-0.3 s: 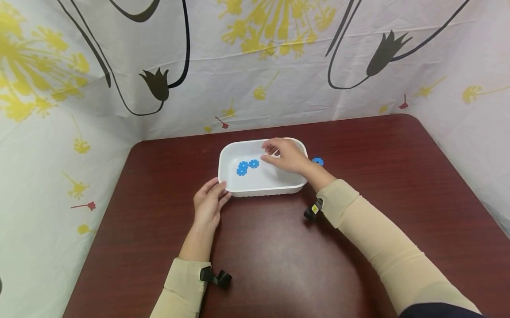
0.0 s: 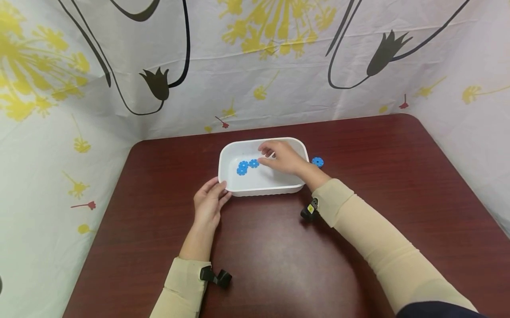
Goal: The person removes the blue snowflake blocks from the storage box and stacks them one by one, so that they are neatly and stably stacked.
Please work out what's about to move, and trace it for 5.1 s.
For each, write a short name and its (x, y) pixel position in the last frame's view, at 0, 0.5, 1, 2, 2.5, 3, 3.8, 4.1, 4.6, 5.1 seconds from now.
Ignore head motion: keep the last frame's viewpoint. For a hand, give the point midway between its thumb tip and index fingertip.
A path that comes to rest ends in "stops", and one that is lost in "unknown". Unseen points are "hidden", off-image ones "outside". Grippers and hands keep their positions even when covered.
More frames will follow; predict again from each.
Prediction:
blue snowflake block: (254, 163) (254, 163) (254, 164) (259, 169) (261, 167) (260, 166) (266, 157) (270, 156) (280, 152) (290, 147)
right hand: (263, 156) (259, 161) (260, 168) (264, 170) (264, 168) (264, 168) (269, 160) (273, 159) (282, 155) (293, 149)

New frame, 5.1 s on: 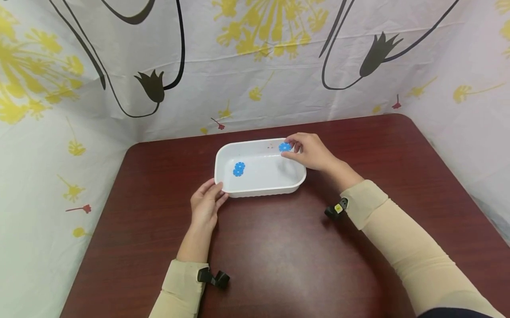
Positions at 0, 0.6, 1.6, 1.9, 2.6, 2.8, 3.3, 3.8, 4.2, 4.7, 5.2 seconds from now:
blue snowflake block: (285, 148) (295, 146) (312, 150) (313, 153) (314, 160) stops
right hand: (288, 149) (298, 148) (315, 152) (317, 155) (317, 162) (317, 162) (314, 146) (296, 142) (281, 144) (265, 151) (254, 158)

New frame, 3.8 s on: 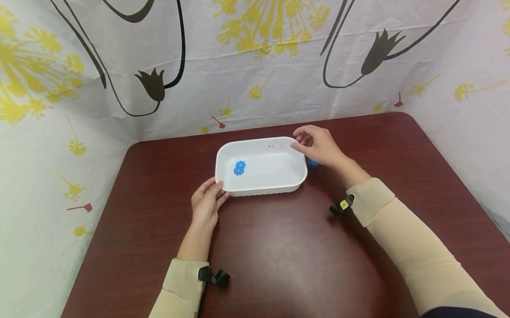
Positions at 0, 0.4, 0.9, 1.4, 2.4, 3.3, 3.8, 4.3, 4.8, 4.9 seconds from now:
blue snowflake block: (239, 171) (239, 171) (239, 171) (239, 171) (239, 171) (247, 172) (250, 171) (254, 171) (256, 165) (257, 163)
right hand: (297, 141) (282, 143) (266, 150) (254, 157) (245, 173) (251, 173) (255, 172) (257, 173) (260, 167) (260, 165)

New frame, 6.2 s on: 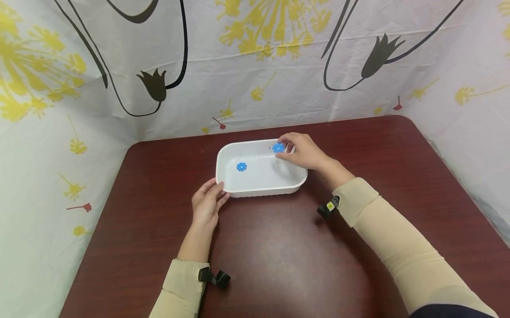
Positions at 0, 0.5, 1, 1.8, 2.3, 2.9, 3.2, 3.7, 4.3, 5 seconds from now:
blue snowflake block: (279, 148) (289, 145) (298, 144) (311, 146) (316, 153) (315, 160) stops
right hand: (282, 149) (292, 146) (302, 146) (315, 148) (318, 154) (319, 161) (319, 162) (318, 157) (306, 145) (283, 144)

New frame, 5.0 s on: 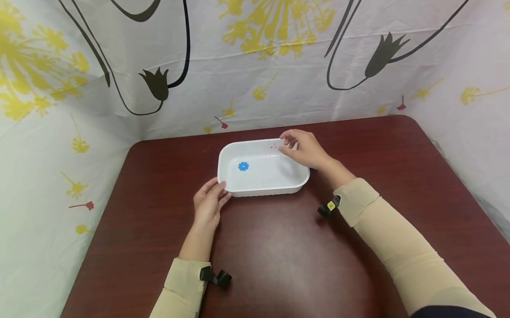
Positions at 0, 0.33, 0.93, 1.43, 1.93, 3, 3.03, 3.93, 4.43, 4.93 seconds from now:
blue snowflake block: (243, 166) (243, 166) (243, 166) (243, 166) (243, 166) (254, 170) (254, 170) (259, 165) (264, 159) (275, 152)
right hand: (285, 144) (273, 148) (257, 157) (250, 166) (249, 173) (257, 170) (257, 170) (262, 167) (268, 162) (279, 154)

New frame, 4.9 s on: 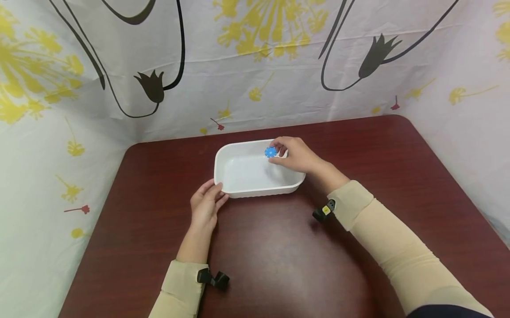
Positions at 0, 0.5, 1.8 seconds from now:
blue snowflake block: (271, 153) (285, 145) (311, 151)
right hand: (275, 155) (289, 147) (315, 153)

